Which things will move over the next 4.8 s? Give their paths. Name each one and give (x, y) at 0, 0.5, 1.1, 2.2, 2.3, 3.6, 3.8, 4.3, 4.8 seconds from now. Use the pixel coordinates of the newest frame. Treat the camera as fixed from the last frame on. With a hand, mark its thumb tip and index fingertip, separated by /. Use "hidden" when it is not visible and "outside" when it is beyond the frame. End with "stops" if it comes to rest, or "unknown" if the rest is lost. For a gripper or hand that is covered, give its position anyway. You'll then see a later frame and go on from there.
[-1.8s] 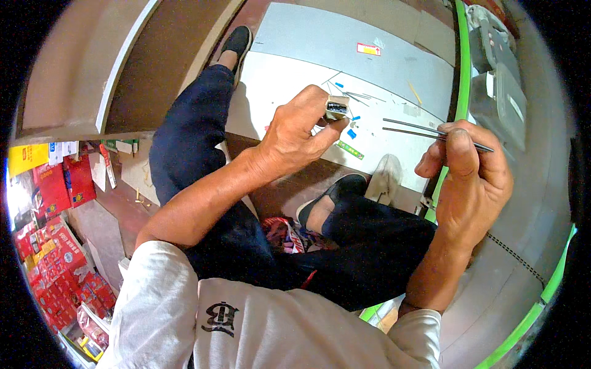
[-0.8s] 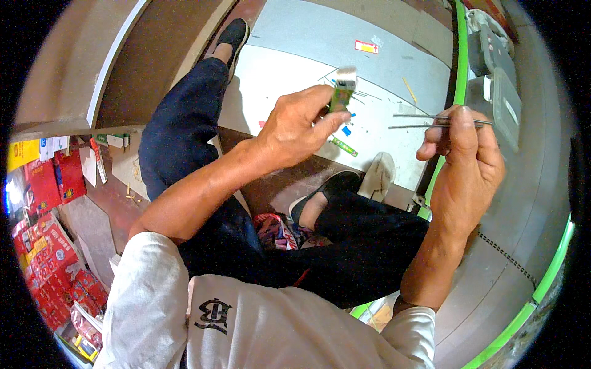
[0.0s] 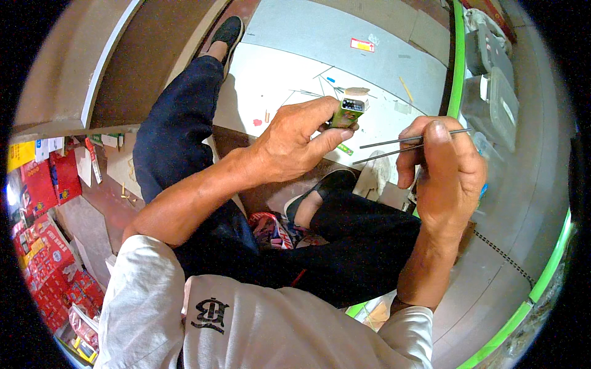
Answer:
green pencil lead box: (346, 114) (350, 119) (344, 126) (341, 130) (340, 131) (296, 43) (297, 42) (339, 68) (353, 96)
small bunch of pencil leads: (411, 143) (441, 131) (434, 158) (422, 165) (421, 166) (351, 91) hidden hidden hidden
left hand: (344, 136)/(343, 124) (341, 137)/(349, 126) (338, 135)/(350, 124) (330, 134)/(346, 118) (329, 133)/(346, 118) (301, 71)/(302, 65) (296, 75)/(295, 70) (332, 99)/(348, 94) (341, 119)/(355, 109)
right hand: (432, 121)/(406, 134) (479, 129)/(447, 120) (457, 166)/(432, 142) (420, 155)/(410, 145) (419, 155)/(412, 145) (359, 84)/(357, 89) (353, 99)/(353, 106) (403, 55)/(389, 43) (383, 101)/(395, 74)

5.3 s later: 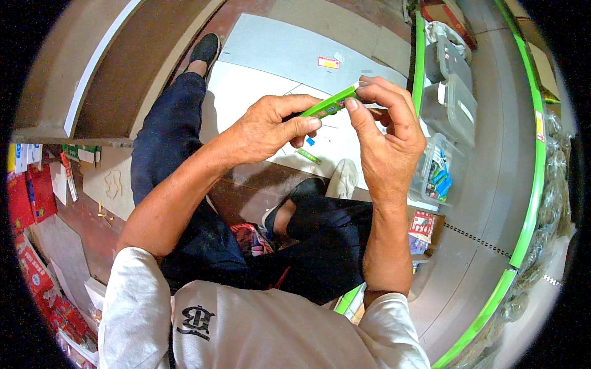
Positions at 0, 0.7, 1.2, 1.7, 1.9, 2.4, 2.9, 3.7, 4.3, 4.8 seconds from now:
green pencil lead box: (328, 105) (337, 106) (348, 97) (336, 92) (333, 88) (331, 78) (393, 93) (375, 111) (350, 128) (342, 128)
left hand: (319, 124)/(329, 114) (323, 116)/(332, 109) (325, 107)/(341, 85) (322, 99)/(333, 77) (319, 94)/(328, 75) (310, 82)/(313, 69) (356, 102)/(353, 102) (351, 123)/(364, 99) (331, 144)/(342, 122) (322, 142)/(333, 119)
right hand: (350, 103)/(358, 89) (356, 104)/(360, 97) (389, 97)/(382, 94) (375, 103)/(365, 98) (373, 105)/(365, 96) (379, 97)/(369, 85) (427, 101)/(416, 76) (379, 119)/(394, 87) (344, 142)/(366, 102) (358, 143)/(380, 117)

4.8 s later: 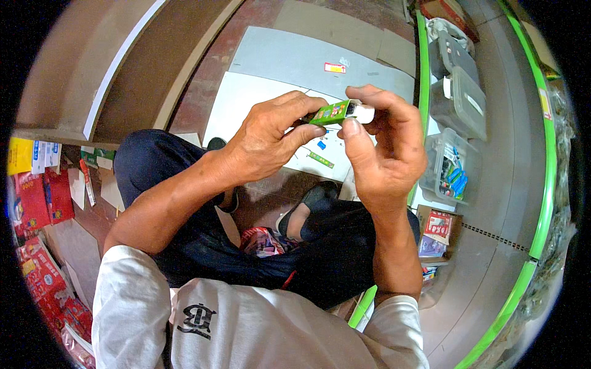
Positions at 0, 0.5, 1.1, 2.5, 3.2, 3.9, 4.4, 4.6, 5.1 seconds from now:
left hand: (319, 131)/(327, 109) (321, 132)/(331, 109) (315, 116)/(321, 94) (304, 125)/(311, 105) (308, 135)/(307, 115) (308, 136)/(308, 117) (308, 139)/(307, 119) (310, 136)/(307, 118) (314, 140)/(311, 121)
right hand: (346, 123)/(363, 95) (358, 125)/(360, 102) (374, 110)/(367, 95) (367, 109)/(360, 106) (363, 110)/(361, 100) (368, 112)/(362, 106) (363, 117)/(361, 110) (361, 115)/(360, 106) (357, 117)/(365, 102)

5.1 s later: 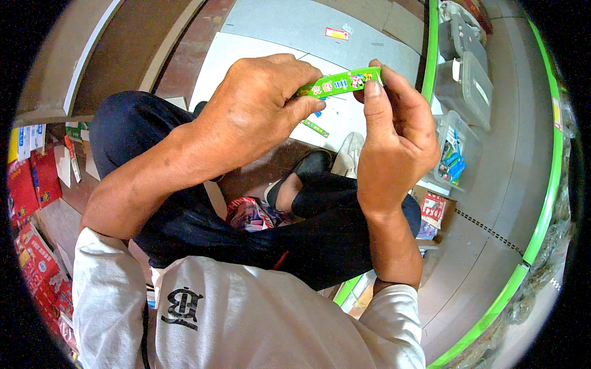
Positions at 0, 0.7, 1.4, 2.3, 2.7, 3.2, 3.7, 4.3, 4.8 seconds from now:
green pencil lead box: (339, 84) (346, 83) (397, 116) hidden hidden hidden hidden hidden hidden
green pencil lead box: (315, 128) (315, 128) (315, 128) (315, 128) (315, 128) (314, 127) (331, 127) (362, 112) (315, 58)
left hand: (315, 106)/(312, 85) (324, 107)/(322, 89) (297, 90)/(304, 69) (288, 120)/(294, 105) (264, 122)/(283, 113) (260, 122)/(267, 106) (269, 112)/(277, 97) (355, 123)/(370, 97) (315, 34)/(312, 57)
right hand: (369, 84)/(379, 68) (373, 90)/(384, 75) (440, 95)/(422, 102) (426, 187)/(422, 187) (340, 192)/(340, 190) (317, 139)/(323, 129) (332, 140)/(335, 132) (362, 118)/(359, 88) (353, 90)/(340, 74)

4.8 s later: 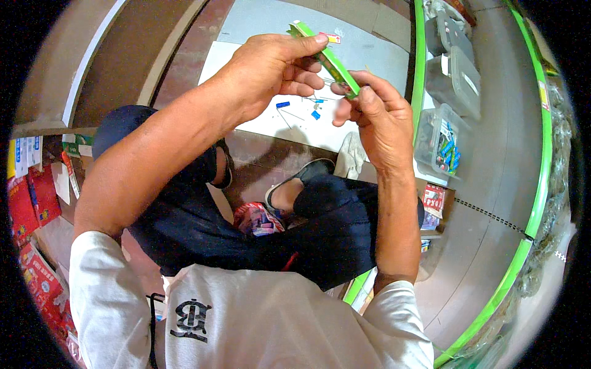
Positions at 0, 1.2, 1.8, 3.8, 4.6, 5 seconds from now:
green pencil lead box: (326, 60) (316, 26) (292, 27) (284, 47) (266, 42) (268, 49)
left hand: (325, 38)/(321, 59) outside/(317, 17) outside/(282, 11) (278, 9)/(279, 30) (264, 2)/(261, 25) (256, 5)/(256, 24)
right hand: (360, 89)/(346, 74) (316, 100)/(318, 100) (296, 120)/(298, 119) (290, 126)/(291, 124) stops

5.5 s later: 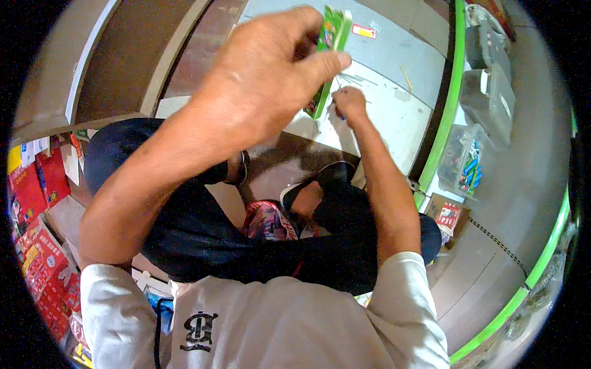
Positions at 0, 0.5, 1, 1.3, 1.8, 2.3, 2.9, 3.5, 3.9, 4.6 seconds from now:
green pencil lead box: (328, 63) (368, 70) (373, 74) (364, 40) (317, 14) (314, 21) (325, 24) (386, 76) (400, 98) (399, 99)
single pencil lead: hidden (469, 66) (410, 73) hidden hidden hidden hidden hidden hidden hidden
single pencil lead: hidden (329, 142) (329, 142) (329, 142) (313, 118) hidden hidden (528, 173) (485, 140) (466, 131)
left hand: (345, 62)/(327, 57) (363, 87)/(359, 70) (369, 90)/(368, 72) (362, 64)/(355, 41) (321, 39)/(306, 31) (314, 51)/(293, 44) (332, 47)/(309, 41) (380, 94)/(375, 75) (388, 110)/(390, 94) (386, 112)/(392, 96)
right hand: (330, 95)/(332, 100) (492, 67)/(480, 59) (425, 69)/(422, 50) (420, 52)/(416, 52) (316, 121)/(319, 120) (313, 123)/(316, 120) (320, 121)/(323, 121) (496, 99)/(487, 94) (456, 105)/(459, 105) (442, 106)/(450, 101)

